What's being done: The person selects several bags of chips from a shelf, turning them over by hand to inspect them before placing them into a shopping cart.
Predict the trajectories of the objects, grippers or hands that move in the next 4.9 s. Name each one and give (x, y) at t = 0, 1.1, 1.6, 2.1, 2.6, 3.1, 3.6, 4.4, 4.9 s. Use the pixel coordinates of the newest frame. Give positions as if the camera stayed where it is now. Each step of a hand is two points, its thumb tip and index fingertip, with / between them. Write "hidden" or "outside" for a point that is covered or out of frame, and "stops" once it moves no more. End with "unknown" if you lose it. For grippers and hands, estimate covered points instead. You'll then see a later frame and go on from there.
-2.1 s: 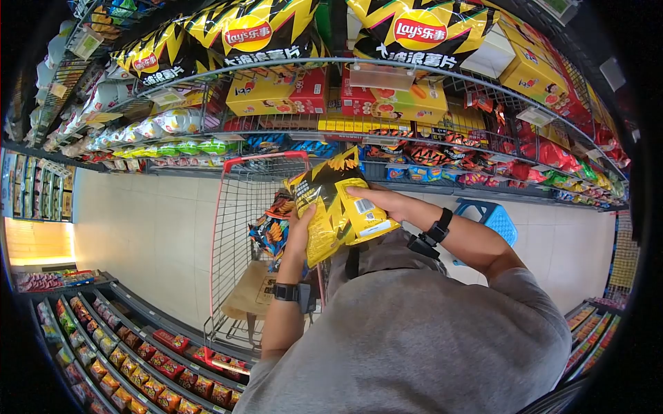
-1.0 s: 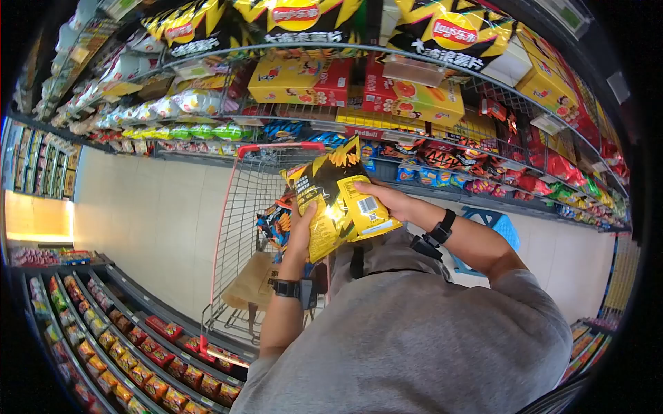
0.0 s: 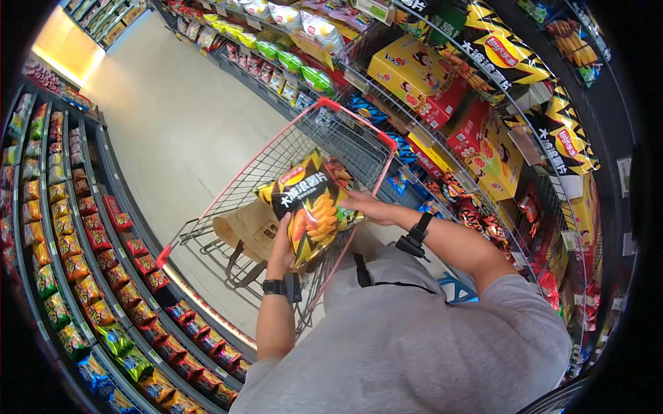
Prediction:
yellow and black Lay's chip bag: (309, 207) (295, 194) (290, 196) stops
yellow and black Lay's chip bag: (559, 140) (559, 140) (559, 140) (566, 138) (573, 198) (507, 201) (442, 202) (462, 247) (478, 264)
left hand: (291, 212)/(308, 213) (311, 208)/(294, 196) (488, 151)/(493, 138) (573, 147)/(567, 108) (570, 243)/(583, 176) (513, 210)/(513, 175) (442, 190)/(434, 161) (464, 249)/(451, 237) (487, 265)/(481, 243)
right hand: (341, 203)/(337, 192) (383, 209)/(377, 206) (549, 205)/(554, 191) (584, 196)/(595, 177) (591, 262)/(604, 228) (542, 239)/(554, 201) (465, 212)/(465, 198) (494, 255)/(478, 251) (503, 281)/(495, 268)

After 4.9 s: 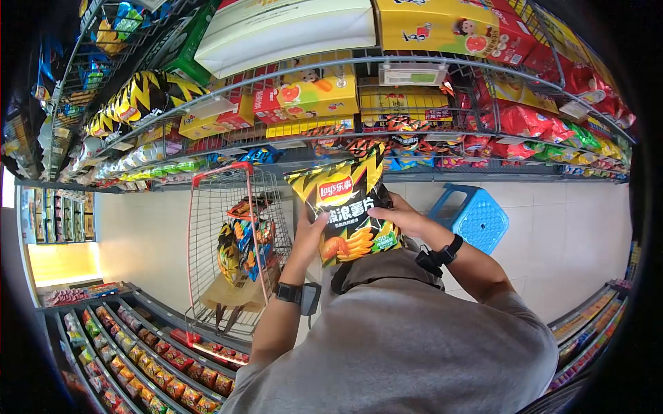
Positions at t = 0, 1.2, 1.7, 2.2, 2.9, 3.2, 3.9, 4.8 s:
yellow and black Lay's chip bag: (345, 209) (355, 196) (322, 212) (347, 230) (340, 226) (340, 226) (348, 222) (321, 204)
left hand: (327, 214)/(315, 194) (350, 234)/(331, 206) (314, 231)/(299, 219) (332, 257)/(318, 229) (330, 246)/(306, 229) (314, 230)/(304, 220) (327, 234)/(321, 225) (300, 240)/(285, 227)
right hand: (370, 212)/(364, 199) (371, 205)/(376, 183) (371, 233)/(366, 197) (376, 229)/(371, 197) (371, 231)/(367, 194) (366, 235)/(357, 206) (366, 216)/(356, 218) (331, 213)/(333, 198)

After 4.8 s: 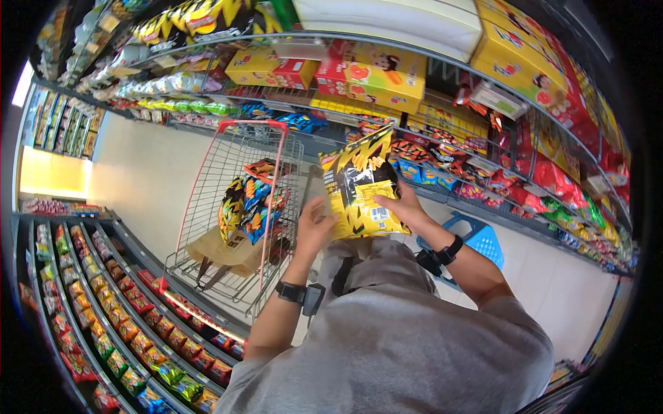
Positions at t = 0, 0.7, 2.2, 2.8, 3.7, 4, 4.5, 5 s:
yellow and black Lay's chip bag: (363, 186) (259, 181) (247, 207) stops
yellow and black Lay's chip bag: (215, 17) (215, 17) (215, 17) (186, 29) (383, 207) (401, 211) (407, 218) (398, 226)
left hand: (333, 215)/(321, 198) (251, 194)/(253, 186) (175, 98)/(169, 83) (149, 74)/(136, 48) (366, 189)/(355, 165) (383, 211)/(371, 181) (395, 217)/(389, 194) (385, 227)/(377, 203)
right hand: (377, 197)/(379, 184) (263, 198)/(258, 178) (216, 52)/(214, 26) (188, 61)/outside (407, 223)/(417, 187) (433, 212)/(431, 196) (435, 230)/(434, 214) (429, 238)/(423, 221)

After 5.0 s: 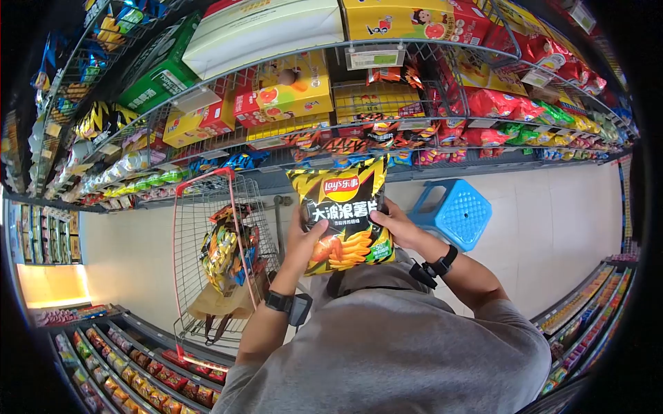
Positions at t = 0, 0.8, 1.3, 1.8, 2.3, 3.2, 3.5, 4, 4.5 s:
yellow and black Lay's chip bag: (343, 215) (332, 199) (344, 228) (345, 219) (353, 220) (355, 219) (355, 223) (345, 220) (288, 213)
left hand: (325, 221)/(312, 202) (337, 224)/(314, 195) (328, 251)/(323, 224) (341, 251)/(316, 216) (343, 248)/(328, 224) (330, 212)/(332, 207) (328, 214)/(335, 213) (325, 227)/(323, 215) (277, 234)/(261, 223)
right hand: (370, 213)/(365, 201) (357, 237)/(358, 192) (379, 229)/(373, 187) (375, 230)/(378, 189) (391, 227)/(380, 175) (377, 201)/(362, 209) (374, 206)/(360, 216) (370, 209)/(356, 212) (308, 210)/(310, 199)

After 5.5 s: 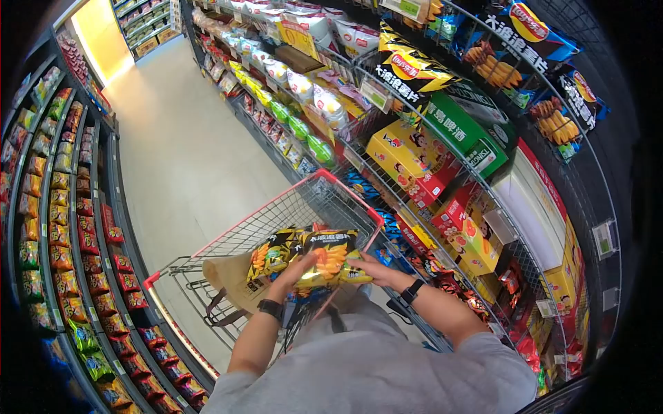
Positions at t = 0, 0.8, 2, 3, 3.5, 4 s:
yellow and black Lay's chip bag: (329, 259) (319, 206) stops
yellow and black Lay's chip bag: (409, 70) (409, 70) (420, 170) (425, 332) (446, 332) (429, 301)
left hand: (311, 254)/(316, 257) (210, 392)/(478, 308) (399, 222)/(359, 137) (457, 341)/(452, 328) (466, 346)/(469, 329) (467, 345)/(464, 323)
right hand: (349, 261)/(344, 256) (431, 98)/(456, 83) (512, 158)/(507, 144) (477, 352)/(471, 339) (486, 357)/(484, 348) (474, 378)/(491, 356)

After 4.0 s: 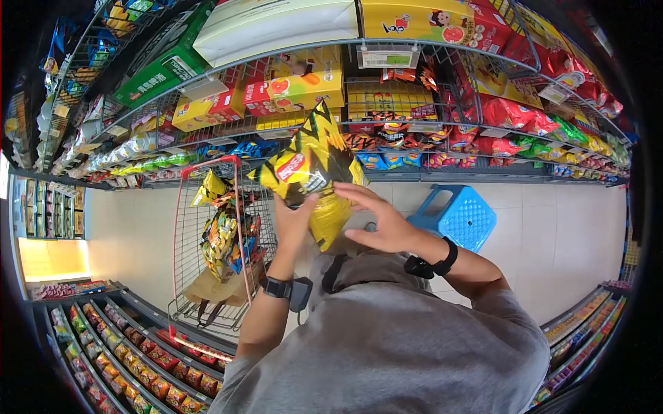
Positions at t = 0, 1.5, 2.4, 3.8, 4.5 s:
yellow and black Lay's chip bag: (311, 174) (348, 201) (323, 200) (222, 201) (218, 193)
left hand: (316, 197)/(291, 180) (323, 189)/(331, 188) (287, 214)/(274, 205) (200, 247)/(204, 244) (236, 266)/(234, 267)
right hand: (350, 233)/(340, 191) (369, 184)/(360, 193) (320, 198)/(326, 186) (229, 199)/(228, 189) (237, 209)/(239, 207)

